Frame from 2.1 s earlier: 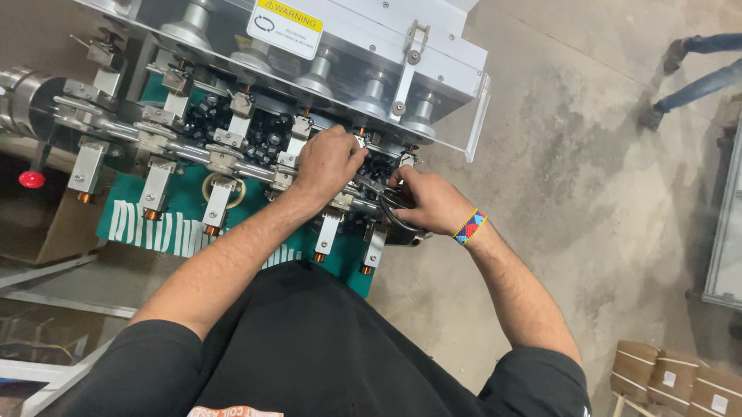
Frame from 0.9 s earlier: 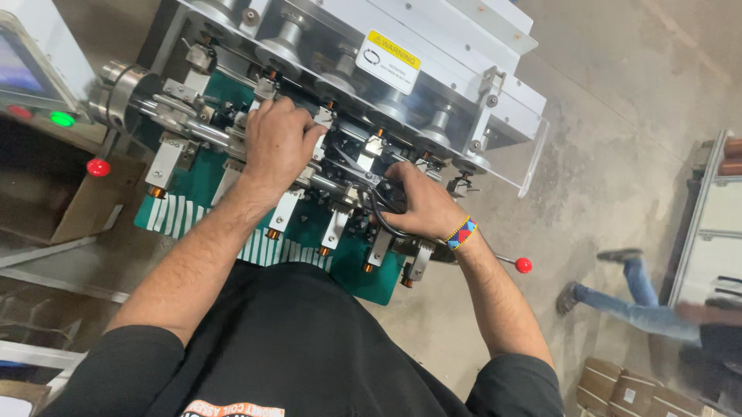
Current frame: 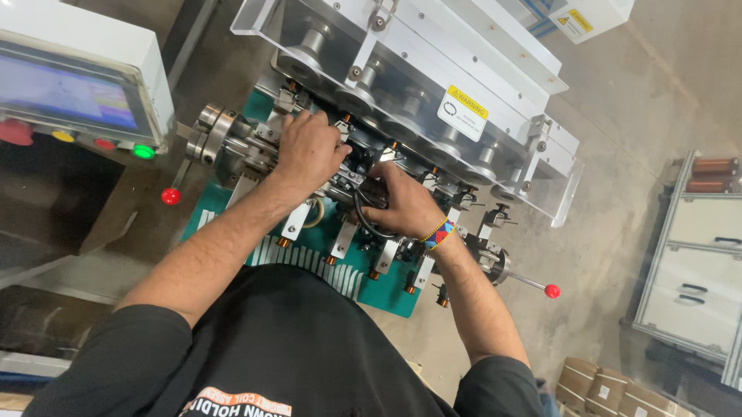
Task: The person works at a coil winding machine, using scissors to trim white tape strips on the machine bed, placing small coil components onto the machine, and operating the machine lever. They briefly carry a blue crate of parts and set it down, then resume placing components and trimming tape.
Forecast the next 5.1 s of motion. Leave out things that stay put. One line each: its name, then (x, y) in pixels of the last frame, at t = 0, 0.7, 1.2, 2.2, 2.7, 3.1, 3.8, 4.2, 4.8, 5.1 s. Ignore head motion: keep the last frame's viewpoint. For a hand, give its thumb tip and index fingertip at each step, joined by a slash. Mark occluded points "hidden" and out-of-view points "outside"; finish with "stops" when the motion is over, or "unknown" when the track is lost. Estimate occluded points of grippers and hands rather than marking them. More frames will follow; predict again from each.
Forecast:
black-handled scissors: (362, 199) (296, 168) (298, 170) (302, 207) (396, 264) hidden hidden hidden hidden hidden
small copper coil on black bobbin: (442, 301) (442, 301) (442, 301) (442, 301) (442, 301) (442, 301) (442, 301) (438, 300) (361, 326) (328, 300)
left hand: (348, 150)/(336, 145) (296, 116)/(278, 109) (285, 104)/(268, 98) (272, 108)/(262, 102) (256, 125)/(253, 123) (421, 306)/(424, 297) (431, 325)/(431, 319) (398, 340)/(398, 337) (354, 337)/(367, 327) (325, 315)/(340, 301)
right hand: (359, 215)/(377, 177) (284, 188)/(312, 146) (287, 186)/(319, 149) (309, 233)/(319, 203) (384, 270)/(396, 265) (410, 259)/(421, 252) (423, 326)/(423, 318) (442, 293)/(427, 291) (367, 305)/(355, 325) (347, 292)/(331, 316)

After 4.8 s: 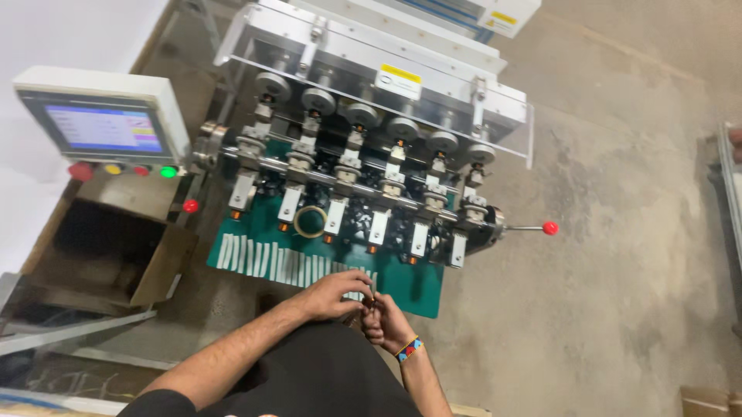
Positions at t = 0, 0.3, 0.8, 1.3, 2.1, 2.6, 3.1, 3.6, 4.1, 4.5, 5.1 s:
small copper coil on black bobbin: (370, 301) (334, 279) (328, 262) (358, 251) (328, 279) (340, 276) (339, 267) (339, 258) (361, 285) (380, 295) (408, 302)
white tape strip: (378, 291) (378, 291) (378, 291) (378, 291) (378, 291) (366, 287) (359, 279) (352, 270) (362, 287) (379, 296) (407, 300)
left hand: (361, 307)/(372, 294) (331, 290)/(343, 276) (323, 272)/(330, 255) (361, 254)/(361, 241) (334, 286)/(323, 275) (347, 286)/(339, 267) (344, 289)/(351, 270) (337, 262)/(343, 252) (357, 292)/(366, 267) (387, 306)/(391, 271) (419, 272)/(409, 253)
right hand: (377, 290)/(369, 311) (353, 276)/(341, 299) (337, 278)/(341, 283) (368, 275)/(361, 288) (390, 280)/(394, 264) (363, 289)/(365, 285) (356, 277)/(357, 266) (357, 280)/(355, 280) (380, 273)/(380, 266) (392, 291)/(391, 287) (406, 296)/(407, 288)

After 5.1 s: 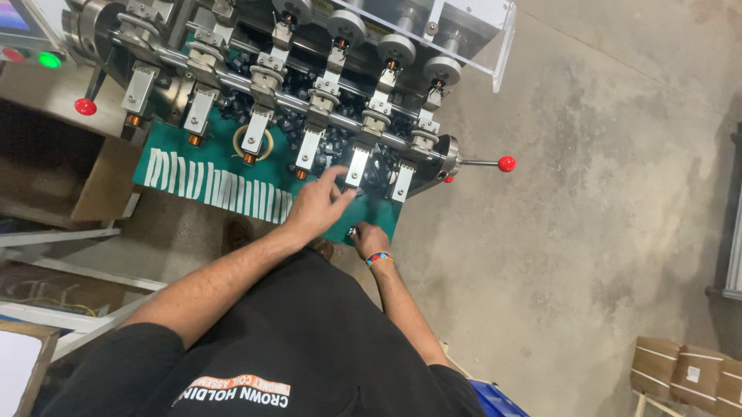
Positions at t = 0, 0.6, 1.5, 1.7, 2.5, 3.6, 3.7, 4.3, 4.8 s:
small copper coil on black bobbin: (347, 189) (348, 191) (267, 185) (267, 214) (300, 200) (268, 205) (266, 202) (271, 204) (297, 218)
left hand: (352, 199)/(344, 177) (332, 218)/(331, 217) (269, 203)/(279, 184) (267, 222)/(282, 203) (300, 208)/(298, 194) (271, 217)/(282, 189) (266, 212)/(275, 187) (264, 205)/(282, 204) (296, 231)/(309, 189)
right hand: (346, 226)/(349, 218) (357, 197)/(346, 190) (283, 214)/(273, 229) (285, 221)/(288, 225) (289, 235)/(285, 237) (280, 211)/(288, 194) (280, 219)/(288, 209) (288, 207)/(287, 201) (314, 215)/(315, 209)

